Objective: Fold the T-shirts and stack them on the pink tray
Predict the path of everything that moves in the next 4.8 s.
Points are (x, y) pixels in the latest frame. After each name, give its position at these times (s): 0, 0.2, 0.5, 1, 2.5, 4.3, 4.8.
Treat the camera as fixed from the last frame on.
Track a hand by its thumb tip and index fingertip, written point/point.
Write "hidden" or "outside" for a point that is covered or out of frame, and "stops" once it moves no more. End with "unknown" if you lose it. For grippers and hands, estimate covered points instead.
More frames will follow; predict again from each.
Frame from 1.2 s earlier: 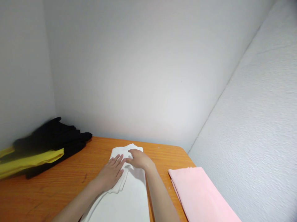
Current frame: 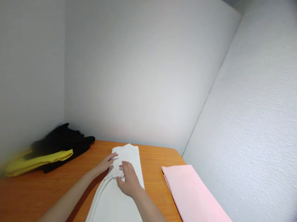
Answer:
white T-shirt: (116, 194) (116, 196) (116, 194) (120, 191) outside (114, 207) (114, 211)
left hand: (113, 161)/(119, 156) (106, 180)/(115, 166) (104, 179)/(115, 169) (115, 186)/(119, 171) (118, 203)/(123, 186) unknown
right hand: (118, 179)/(119, 168) (120, 180)/(118, 172) (123, 176)/(119, 172) (123, 172)/(124, 165) outside outside unknown

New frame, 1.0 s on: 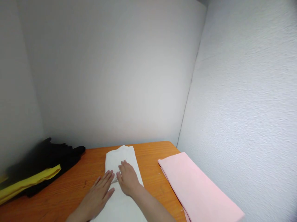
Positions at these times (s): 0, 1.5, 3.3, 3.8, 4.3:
white T-shirt: (118, 194) outside (113, 212) (112, 215) (111, 220)
left hand: (113, 191)/(115, 175) (117, 207)/(120, 189) unknown
right hand: (118, 176)/(119, 168) outside outside unknown

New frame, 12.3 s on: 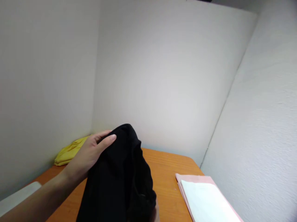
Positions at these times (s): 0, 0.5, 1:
black T-shirt with heart print: (118, 179) (125, 189) (130, 197)

